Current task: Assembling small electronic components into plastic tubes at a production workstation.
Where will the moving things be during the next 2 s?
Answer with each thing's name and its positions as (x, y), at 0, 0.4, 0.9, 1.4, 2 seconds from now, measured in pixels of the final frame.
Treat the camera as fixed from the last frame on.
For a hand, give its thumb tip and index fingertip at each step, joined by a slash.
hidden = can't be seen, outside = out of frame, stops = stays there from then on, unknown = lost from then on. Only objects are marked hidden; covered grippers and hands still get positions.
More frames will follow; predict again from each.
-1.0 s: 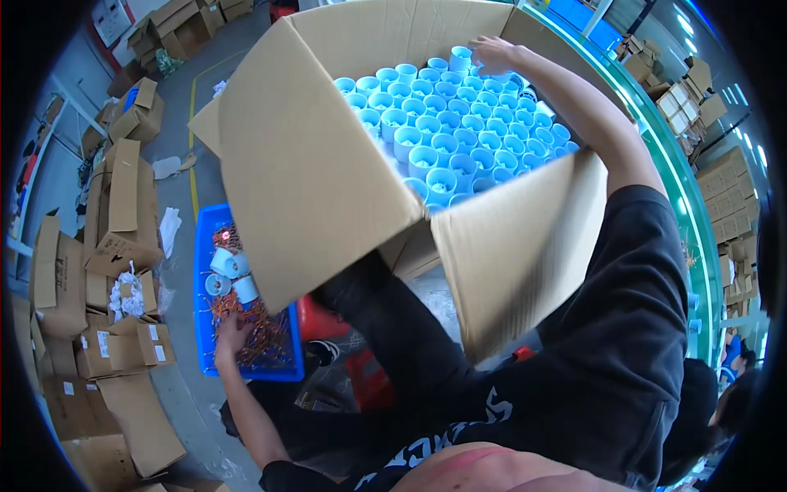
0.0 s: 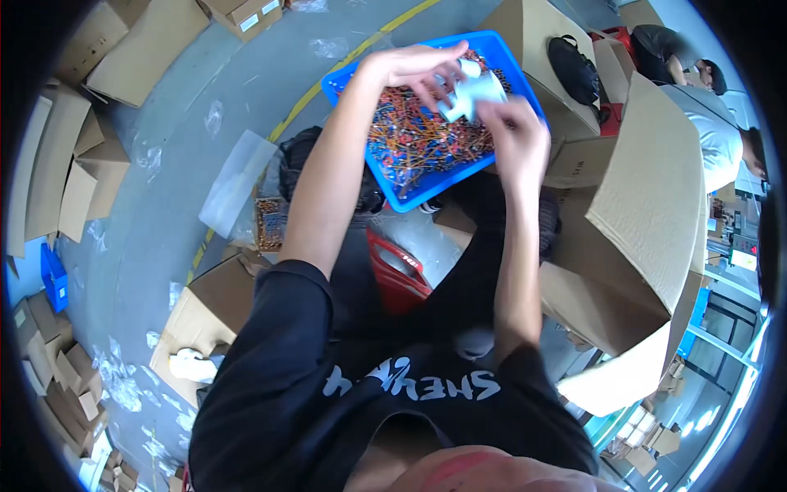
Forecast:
light blue plastic tube: (477, 93) (427, 55) (357, 15) (373, 1) (362, 8)
small red circuit board with orange wires: hidden hidden hidden (464, 18) (431, 28)
left hand: (460, 59)/(453, 80) outside outside outside outside
right hand: (482, 118)/(484, 118) (399, 58)/(403, 50) (388, 99)/(398, 89) (459, 24)/(471, 13) (423, 40)/(439, 25)

